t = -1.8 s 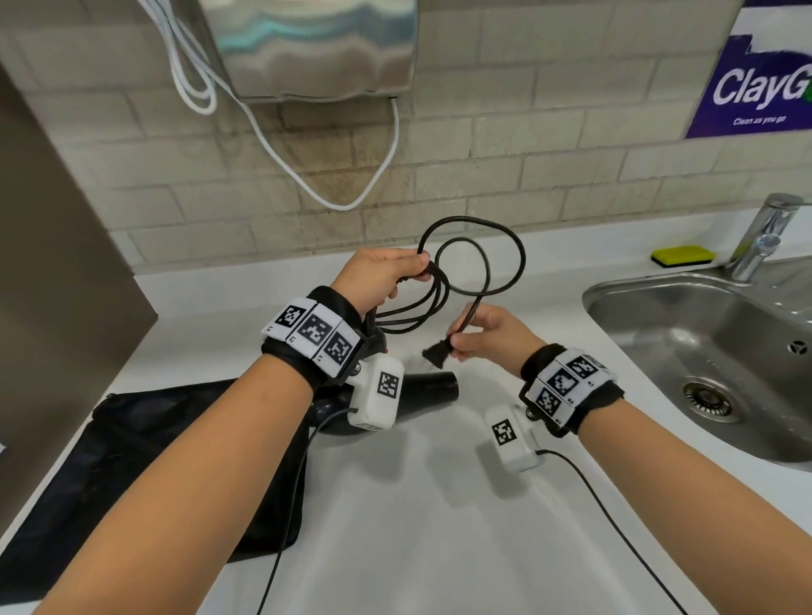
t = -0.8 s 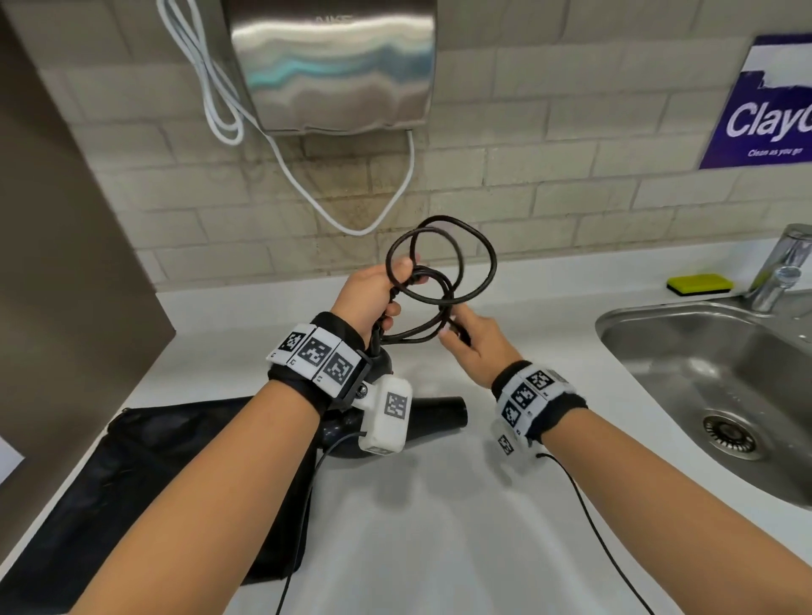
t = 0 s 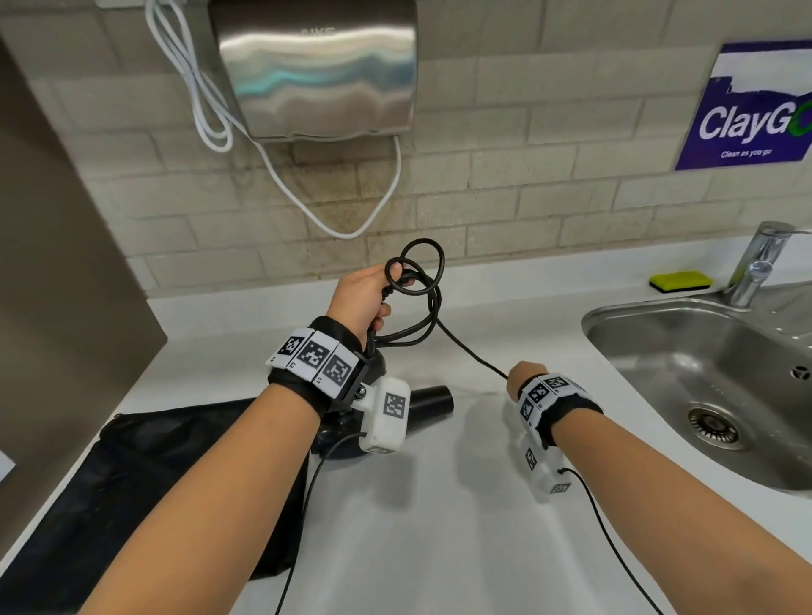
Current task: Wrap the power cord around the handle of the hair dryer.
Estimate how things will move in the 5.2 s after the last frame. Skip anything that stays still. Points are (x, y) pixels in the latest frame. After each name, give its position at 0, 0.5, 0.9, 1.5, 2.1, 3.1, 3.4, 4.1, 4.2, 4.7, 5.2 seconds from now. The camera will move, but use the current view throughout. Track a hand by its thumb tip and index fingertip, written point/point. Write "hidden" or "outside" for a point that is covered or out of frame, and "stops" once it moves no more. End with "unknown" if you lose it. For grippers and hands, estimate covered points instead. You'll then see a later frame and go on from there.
black hair dryer with power cord: (414, 407) (412, 415) (405, 410) (407, 407) (408, 412) (405, 423) (385, 422) (385, 427) (387, 426) (390, 402) (406, 402)
left hand: (398, 267)/(409, 266) (412, 269)/(424, 272) (393, 261)/(407, 273) (386, 256)/(404, 265) (399, 259)/(412, 276) (420, 292)/(421, 291) (392, 283)/(397, 284) (408, 285)/(415, 294) (402, 275)/(413, 281) (375, 254)/(379, 247) (396, 256)/(398, 256)
right hand: (515, 381)/(514, 390) (429, 339)/(410, 316) (471, 360)/(463, 368) (456, 332)/(447, 334) (420, 294)/(424, 285) (415, 336)/(409, 337) (418, 310)/(423, 332) (412, 258)/(406, 274) (409, 259)/(401, 273) (459, 313)/(436, 319) (452, 299)/(438, 293)

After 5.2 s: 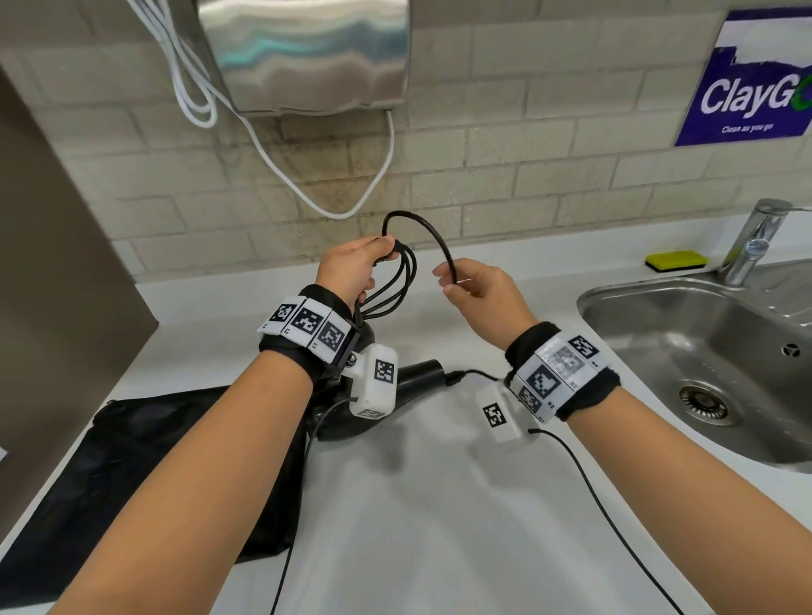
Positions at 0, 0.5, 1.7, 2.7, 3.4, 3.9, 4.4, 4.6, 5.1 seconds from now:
black hair dryer with power cord: (402, 384) (410, 379) (408, 375) (407, 376) (402, 383) (401, 396) (400, 401) (394, 412) (394, 410)
left hand: (391, 236)/(392, 236) (403, 240)/(407, 242) (398, 236)/(400, 241) (404, 241)/(409, 242) (397, 241)/(405, 243) (404, 245)/(414, 255) (404, 245)/(418, 256) (399, 245)/(414, 259) (394, 239)/(408, 256)
right hand: (449, 280)/(434, 274) (496, 318)/(474, 355) (473, 280)/(456, 273) (448, 269)/(429, 293) (446, 294)/(413, 271) (417, 276)/(433, 265) (417, 279)/(410, 279) (425, 303)/(422, 290) (402, 313)/(413, 270)

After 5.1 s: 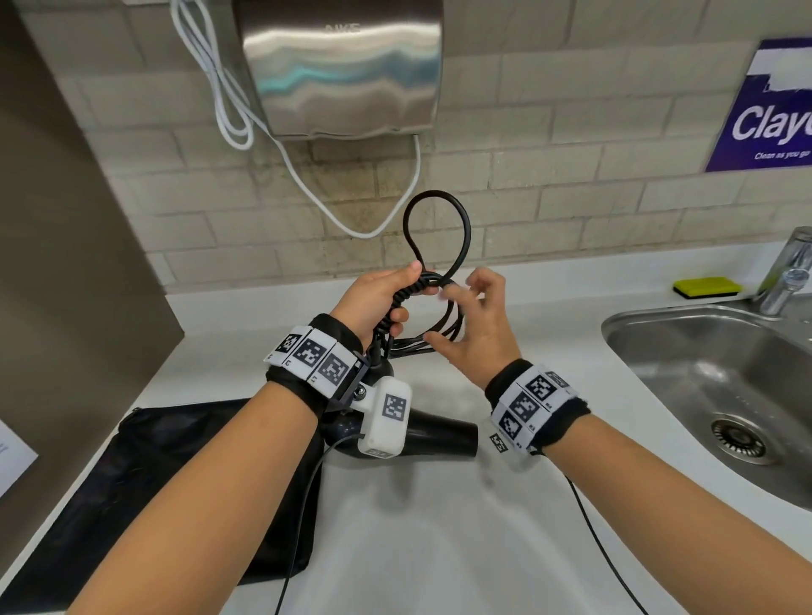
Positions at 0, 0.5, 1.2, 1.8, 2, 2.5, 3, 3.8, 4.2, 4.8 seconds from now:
left hand: (420, 261)/(434, 278) (425, 264)/(441, 279) (429, 270)/(443, 283) (412, 264)/(427, 271) (417, 262)/(435, 270) (426, 263)/(439, 272) (439, 274)/(453, 280) (442, 274)/(449, 282) (436, 292)/(435, 284) (429, 277)/(436, 275)
right hand: (425, 334)/(438, 292) (428, 330)/(438, 321) (439, 310)/(439, 294) (498, 339)/(496, 353) (501, 376)/(499, 392) (488, 257)/(466, 250) (438, 311)/(457, 296) (432, 308)/(444, 306) (462, 312)/(458, 329) (453, 266)/(441, 280)

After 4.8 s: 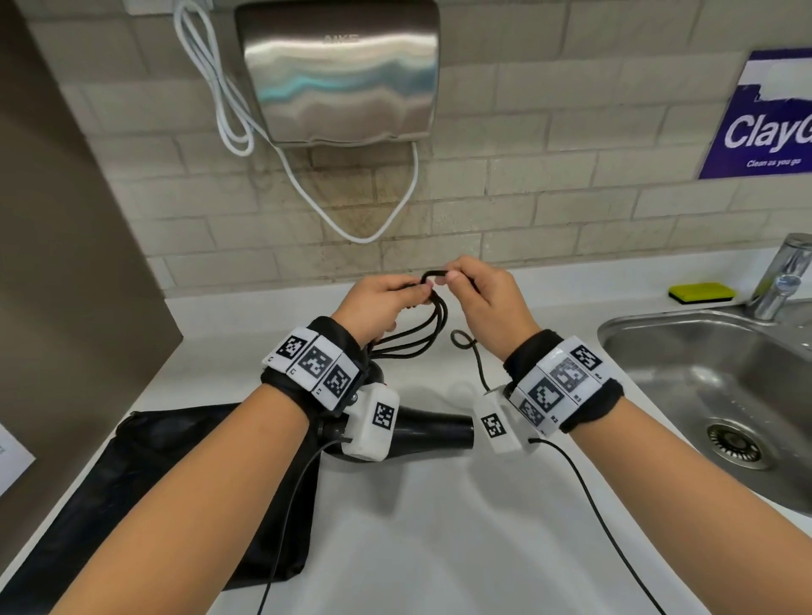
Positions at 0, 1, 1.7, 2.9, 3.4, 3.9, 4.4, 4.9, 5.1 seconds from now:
black hair dryer with power cord: (402, 430) (423, 427) (424, 422) (407, 422) (407, 434) (412, 439) (411, 435) (406, 433) (402, 435)
left hand: (426, 281)/(433, 279) (444, 288)/(448, 279) (438, 276)/(443, 274) (394, 262)/(406, 259) (396, 265)/(416, 270) (419, 271)/(432, 283) (437, 270)/(443, 283) (426, 287)/(431, 279) (432, 276)/(434, 277)
right hand: (448, 271)/(437, 284) (499, 424)/(492, 419) (448, 319)/(457, 307) (494, 405)/(505, 421) (468, 338)/(452, 345) (456, 261)/(439, 263) (423, 308)/(453, 289) (438, 304)/(434, 327) (450, 290)/(454, 312)

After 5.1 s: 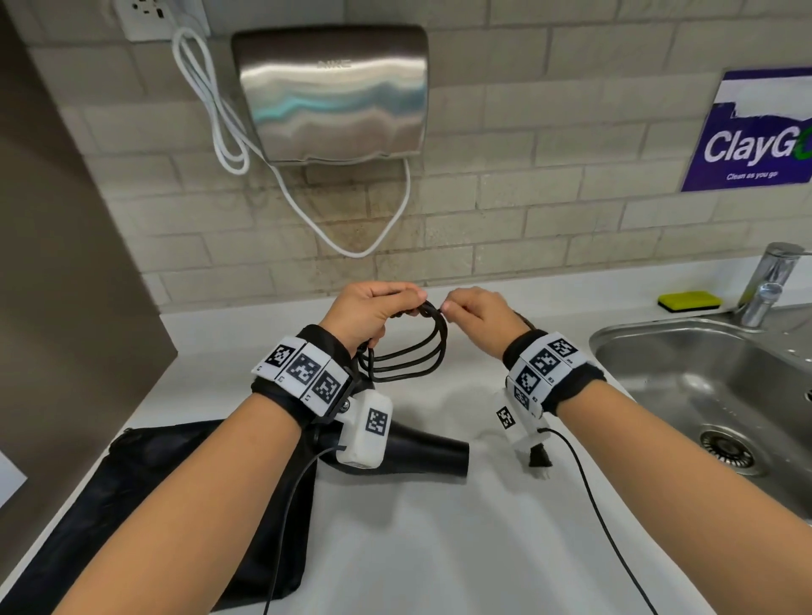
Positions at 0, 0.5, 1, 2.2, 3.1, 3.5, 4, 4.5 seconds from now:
black hair dryer with power cord: (397, 448) (400, 452) (404, 440) (415, 445) (414, 444) (416, 446) (416, 446) (398, 449)
left hand: (424, 290)/(426, 291) (436, 301)/(441, 293) (406, 281)/(410, 265) (430, 298)/(443, 292) (422, 284)/(436, 288) (421, 285)/(436, 292) (437, 301)/(440, 300) (422, 301)/(423, 299)
right hand: (442, 303)/(446, 325) (442, 273)/(441, 287) (464, 391)/(457, 384) (436, 324)/(429, 294) (457, 288)/(437, 282) (429, 303)/(430, 292) (422, 324)/(428, 308) (453, 326)/(455, 353)

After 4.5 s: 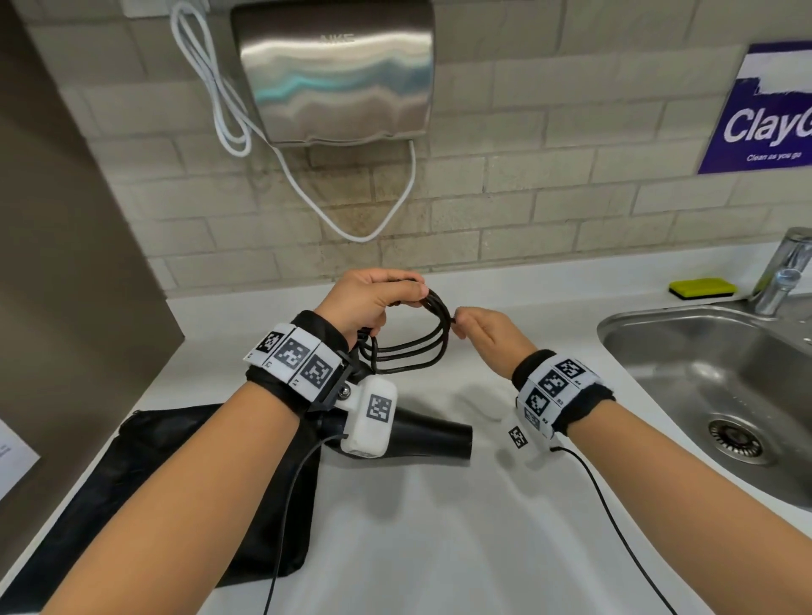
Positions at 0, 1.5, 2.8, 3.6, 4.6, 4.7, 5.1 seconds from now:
black hair dryer with power cord: (401, 434) (418, 433) (404, 432) (413, 437) (404, 438) stops
left hand: (426, 285)/(426, 283) (418, 264)/(427, 258) (402, 272)/(424, 266) (425, 278)/(437, 282) (439, 293)/(440, 291) (438, 293)/(436, 291) (446, 303)/(463, 299)
right hand: (457, 311)/(459, 339) (497, 310)/(492, 315) (494, 348)/(484, 360) (440, 295)/(439, 289) (471, 269)/(474, 284) (470, 253)/(475, 273) (451, 256)/(457, 272)

